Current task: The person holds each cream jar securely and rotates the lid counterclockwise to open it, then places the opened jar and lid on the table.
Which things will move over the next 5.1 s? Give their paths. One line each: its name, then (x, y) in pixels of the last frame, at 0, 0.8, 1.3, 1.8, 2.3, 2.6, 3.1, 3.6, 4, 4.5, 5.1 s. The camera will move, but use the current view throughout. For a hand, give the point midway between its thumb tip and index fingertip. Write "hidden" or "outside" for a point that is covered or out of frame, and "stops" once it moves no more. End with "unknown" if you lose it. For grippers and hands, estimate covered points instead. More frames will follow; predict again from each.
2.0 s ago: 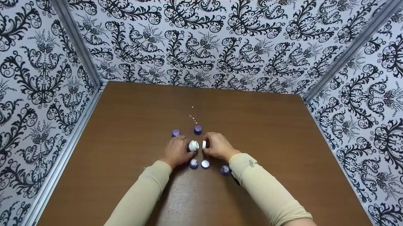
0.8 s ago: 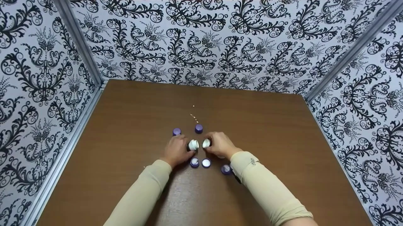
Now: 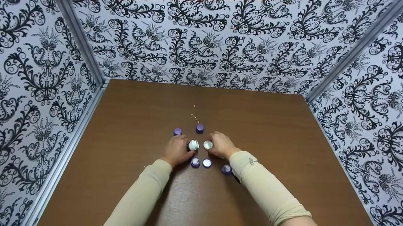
left hand: (193, 150) (195, 151) (196, 151) (196, 150) (196, 152) (195, 152) (196, 152) (194, 150) (192, 138) (195, 132) (198, 132)

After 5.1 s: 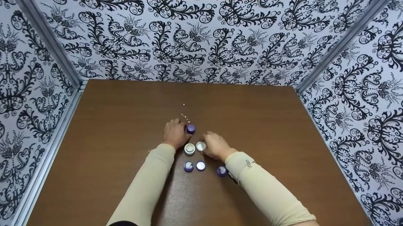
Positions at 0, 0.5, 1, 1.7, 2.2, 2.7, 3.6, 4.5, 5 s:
right hand: (203, 149) (203, 149) (204, 150) (203, 150) (205, 149) (201, 141) (193, 135) stops

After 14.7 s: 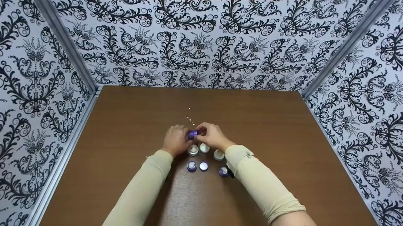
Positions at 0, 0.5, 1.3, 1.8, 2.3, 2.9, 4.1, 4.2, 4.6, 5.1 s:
purple jar lid: (195, 133) (199, 133) (201, 134) (200, 134) (201, 134) (201, 135) (205, 137) stops
right hand: (198, 136) (200, 135) (203, 137) (202, 137) (201, 137) (202, 137) (207, 139) stops

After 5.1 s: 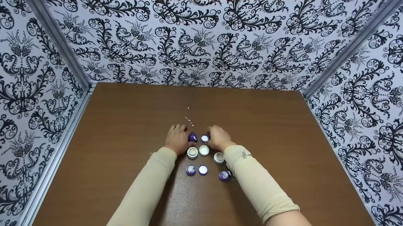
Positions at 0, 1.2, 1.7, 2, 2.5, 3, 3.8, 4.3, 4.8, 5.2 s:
left hand: (195, 140) (195, 139) (189, 138) (179, 138) (169, 143) (171, 142) stops
right hand: (208, 141) (208, 141) (208, 141) (208, 141) (208, 140) (208, 141) (208, 140) (208, 141) (208, 140) (202, 135)

